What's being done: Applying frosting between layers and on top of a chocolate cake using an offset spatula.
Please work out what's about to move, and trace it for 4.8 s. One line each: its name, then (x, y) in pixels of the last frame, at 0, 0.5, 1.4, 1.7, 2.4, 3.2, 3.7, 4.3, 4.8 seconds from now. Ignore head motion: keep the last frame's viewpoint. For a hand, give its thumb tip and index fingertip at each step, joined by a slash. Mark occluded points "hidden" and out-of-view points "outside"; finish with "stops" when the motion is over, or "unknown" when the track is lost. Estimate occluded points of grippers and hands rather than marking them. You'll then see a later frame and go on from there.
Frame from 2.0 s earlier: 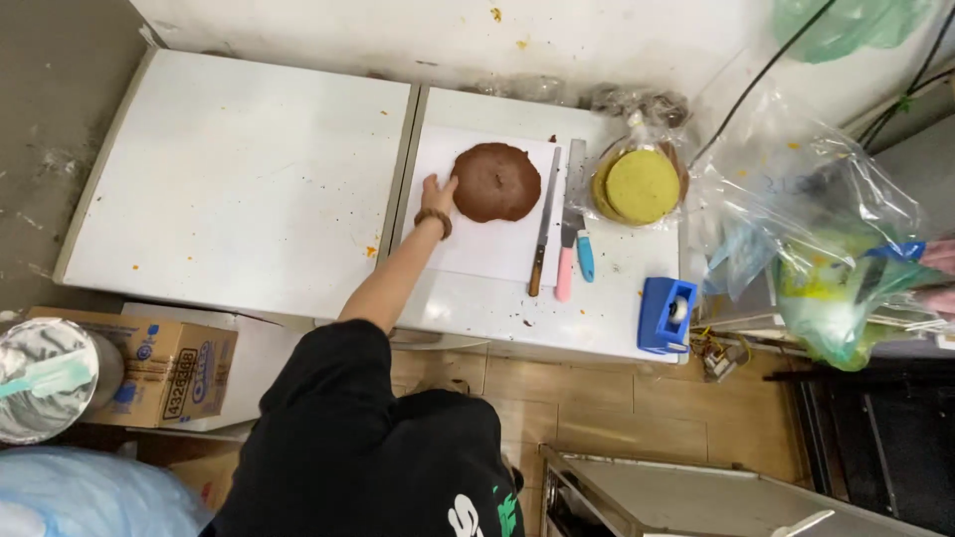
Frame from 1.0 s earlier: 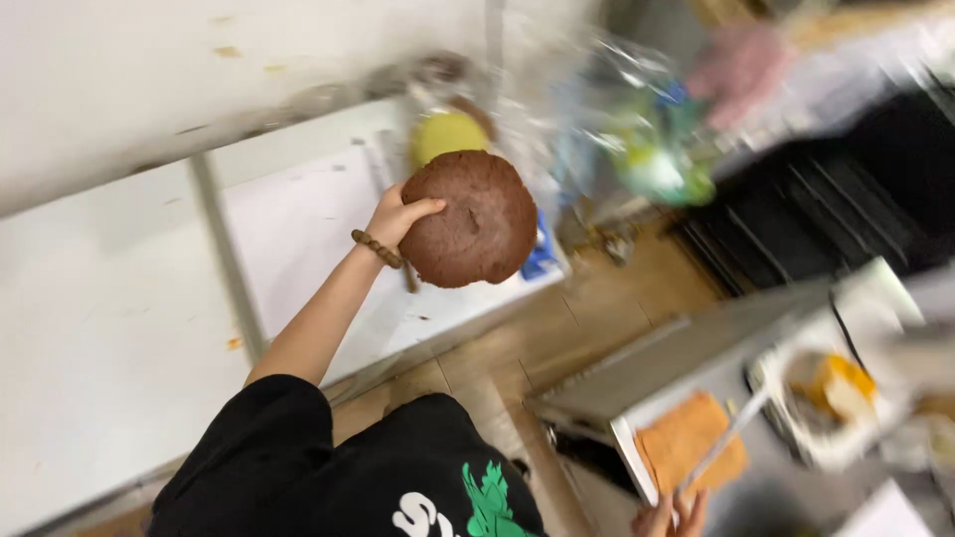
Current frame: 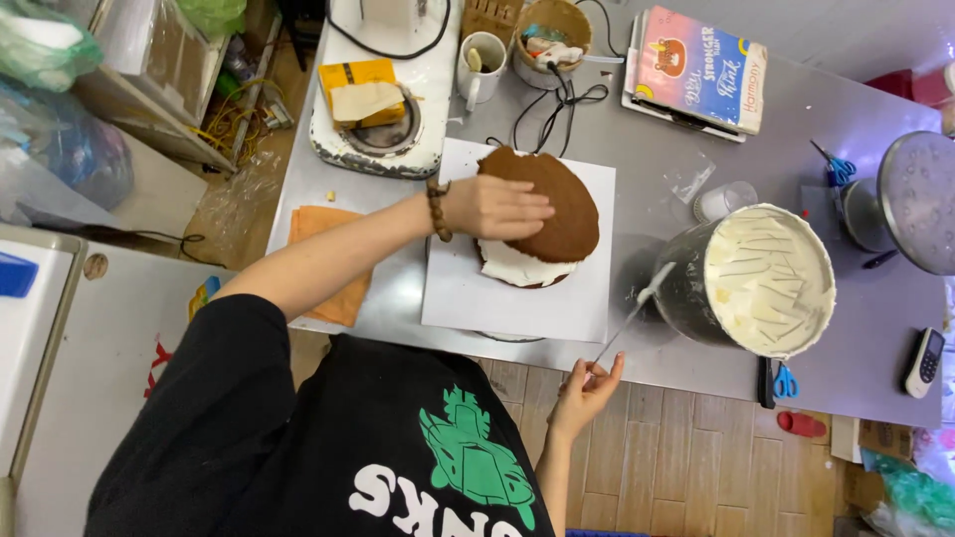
round chocolate cake layer: (540, 207) (538, 221) (537, 223) (539, 230) (534, 230) (533, 237) (526, 217) (539, 174) (534, 222)
pink-handled offset spatula: (628, 319) (616, 316) (621, 313) (615, 305) (621, 303) (628, 304) (625, 303) (608, 314) (605, 308)
left hand: (523, 221)/(533, 218) (517, 244)/(529, 242) (500, 283)/(527, 238) (532, 231)/(541, 204) (525, 187)/(509, 162) (559, 237)/(584, 199) (537, 219)/(573, 185) (513, 135)/(498, 116) (513, 202)/(499, 191)
right hand: (580, 362)/(620, 354) (576, 360)/(612, 351) (585, 360)/(609, 346) (570, 348)/(612, 340) (565, 344)/(607, 334) (570, 339)/(610, 330) (569, 340)/(608, 330) (551, 350)/(588, 339) (549, 347)/(586, 336)

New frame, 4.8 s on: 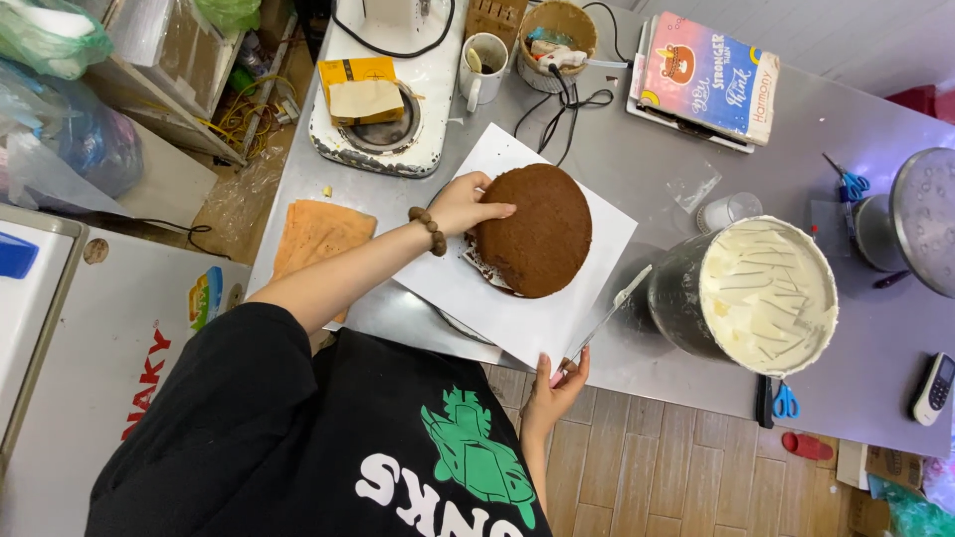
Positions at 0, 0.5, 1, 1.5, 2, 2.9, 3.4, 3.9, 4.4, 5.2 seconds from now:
pink-handled offset spatula: (603, 321) (603, 323) (608, 319) (635, 324) (719, 380) (823, 320) (754, 300) (794, 353) (789, 317) (786, 314)
left hand: (511, 209)/(499, 197) (490, 227)/(469, 177) (505, 291)/(525, 240) (496, 236)/(498, 184) (441, 284)/(432, 260) (443, 297)/(432, 275) (446, 297)/(436, 275) (447, 292)/(438, 272) (447, 292)/(440, 270) (449, 289)/(441, 262)
right hand: (543, 358)/(583, 349) (546, 361)/(585, 351) (548, 359)/(589, 350) (584, 368)/(630, 355) (680, 437)/(703, 412) (851, 341)/(837, 344) (768, 318)/(755, 329) (802, 350)/(800, 346) (803, 325)/(800, 320) (805, 333)/(800, 328)

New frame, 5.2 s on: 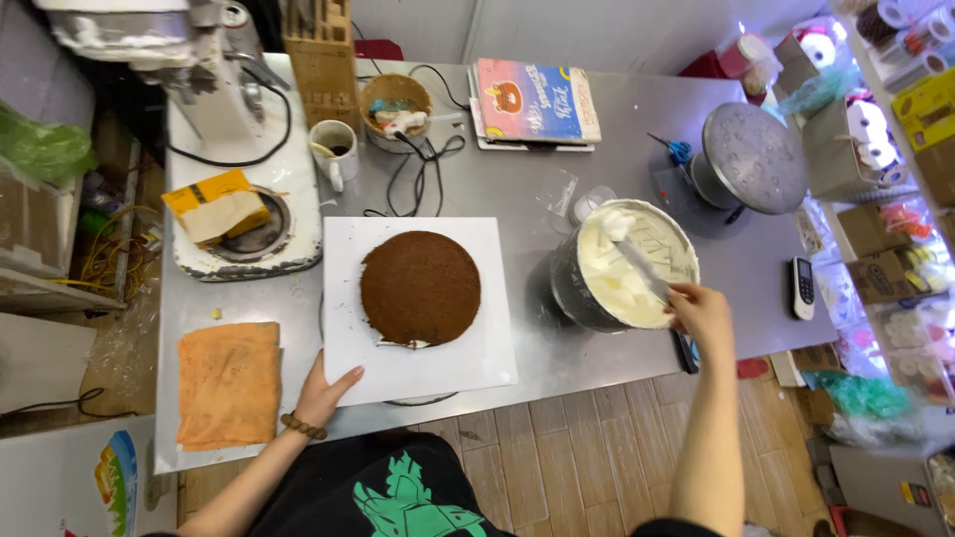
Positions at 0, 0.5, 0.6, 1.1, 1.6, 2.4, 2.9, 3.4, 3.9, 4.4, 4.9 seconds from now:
round chocolate cake layer: (421, 288) (421, 288) (421, 288) (419, 298) (410, 293) (414, 306) (415, 317) (426, 316) (434, 298) (435, 284) (435, 284)
pink-handled offset spatula: (654, 280) (467, 279) (398, 291) (362, 286) (331, 272) (380, 316) (386, 330) (391, 352) (750, 324) (713, 277) (721, 273)
left hand: (359, 370)/(345, 345) (362, 364)/(359, 335) (353, 365)/(351, 336) (342, 356)/(349, 326) (378, 400)/(369, 366) (336, 351)/(333, 340) (359, 381)/(366, 369) (336, 341)/(338, 332) (379, 381)/(385, 372) (414, 400)/(418, 389) (378, 394)/(377, 376)
right hand: (672, 291)/(668, 288) (513, 318)/(486, 278) (411, 313)/(400, 292) (365, 296)/(360, 302) (335, 285)/(337, 286) (372, 332)/(378, 333) (389, 333)/(401, 337) (384, 350)/(397, 355) (753, 327)/(749, 305) (717, 258)/(721, 257) (748, 288)/(744, 294)

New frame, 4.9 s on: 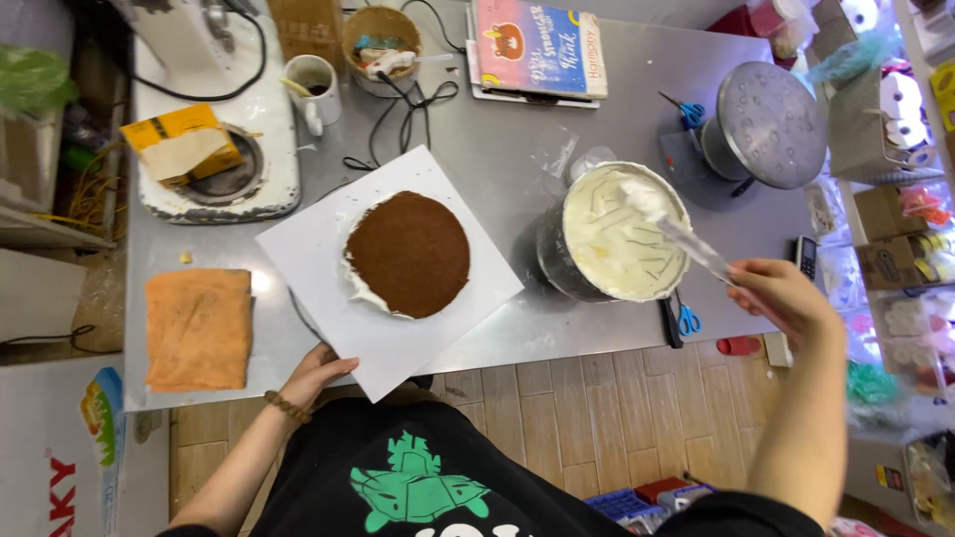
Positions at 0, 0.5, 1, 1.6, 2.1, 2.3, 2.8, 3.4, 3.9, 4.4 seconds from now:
round chocolate cake layer: (407, 254) (415, 263) (402, 275) (410, 269) (406, 272) (403, 279) (387, 280) (399, 278) stops
pink-handled offset spatula: (707, 257) (427, 302) (341, 287) (352, 297) (344, 316) (339, 309) (310, 295) (738, 220) (669, 239) (680, 232)
left hand: (351, 359)/(353, 341) (343, 336)/(337, 312) (331, 336)/(335, 306) (332, 351)/(343, 320) (373, 363)/(381, 343) (351, 354)/(360, 334) (308, 331)/(321, 316) (337, 367)/(344, 339) (316, 355)/(325, 341) (318, 347)/(329, 330)
right hand: (733, 274)/(728, 279) (433, 319)/(428, 300) (352, 292)/(349, 290) (351, 304)/(364, 305) (338, 334)/(349, 333) (341, 324)/(347, 316) (326, 313)/(298, 297) (734, 219)/(740, 221) (671, 239)/(663, 235) (694, 244)/(691, 247)

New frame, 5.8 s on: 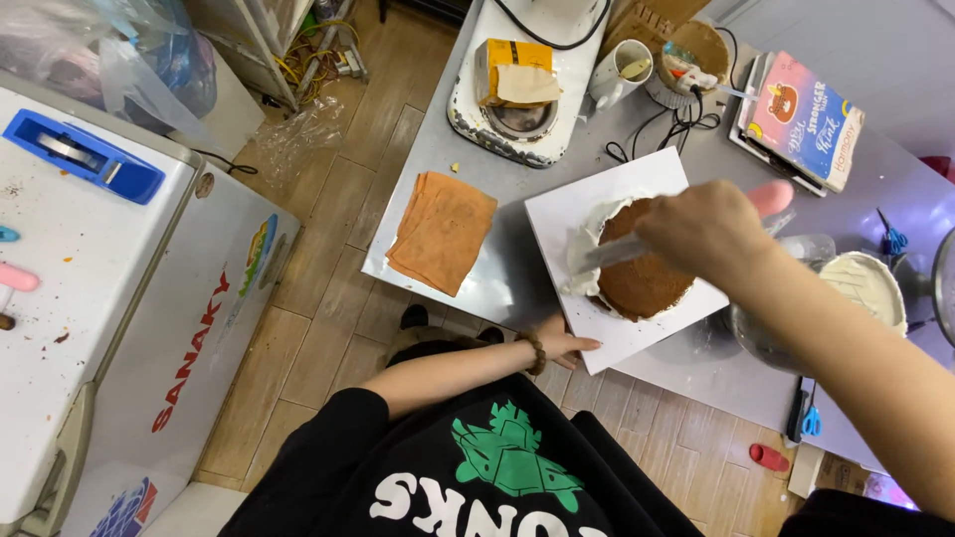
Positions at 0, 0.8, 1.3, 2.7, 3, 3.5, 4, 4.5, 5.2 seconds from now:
round chocolate cake layer: (645, 260) (644, 254) (647, 245) (666, 265) (650, 264) (652, 261) (642, 264) (657, 252) (650, 240)
pink-handled offset spatula: (667, 236) (668, 258) (681, 233) (694, 278) (687, 287) (677, 277) (800, 310) (836, 371) (843, 370)
square white cake board: (627, 257) (632, 257) (634, 254) (639, 261) (629, 259) (638, 264) (630, 267) (636, 258) (619, 231)
left hand: (596, 345)/(588, 316) (559, 294)/(552, 274) (503, 253)/(548, 256) (546, 270)/(552, 256) (522, 236)/(559, 249) (493, 220)/(540, 222) (555, 280)/(559, 287) (576, 290)/(573, 284) (563, 326)/(558, 316)
right hand: (673, 235)/(681, 243) (666, 252)/(665, 252) (677, 235)/(677, 234) (686, 284)/(695, 289) (675, 293)/(682, 299) (666, 288)/(676, 292) (828, 349)/(828, 316) (800, 397)/(827, 389) (828, 396)/(852, 402)

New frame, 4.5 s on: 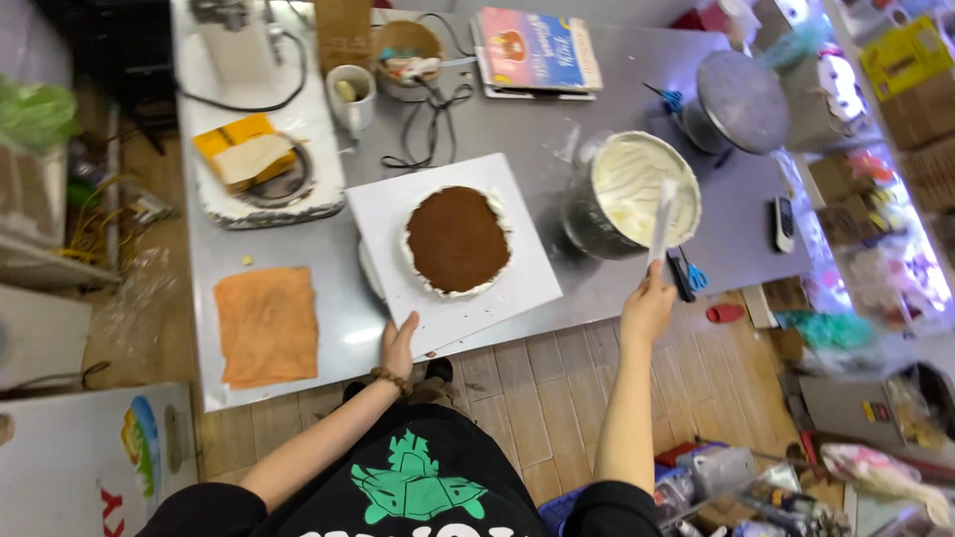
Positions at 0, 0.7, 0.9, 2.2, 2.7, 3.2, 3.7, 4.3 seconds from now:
pink-handled offset spatula: (660, 242) (661, 239) (661, 289) (689, 215) (651, 207) (664, 191) (529, 234) (545, 242)
square white cake board: (452, 252) (430, 236) (430, 235) (424, 237) (425, 233) (428, 234) (446, 236) (454, 243)
left hand: (416, 314)/(418, 306) (431, 350)/(431, 339) (391, 315)/(384, 303) (368, 303)/(362, 296) (366, 303)/(360, 296) (372, 307)/(368, 300) (376, 300)/(365, 290) (373, 290)/(354, 279)
right hand: (650, 280)/(663, 260) (661, 268)/(686, 258) (662, 331)/(683, 318) (693, 211)/(702, 228) (645, 201)/(661, 204) (670, 187)/(679, 201) (571, 272)/(557, 251) (571, 280)/(563, 266)

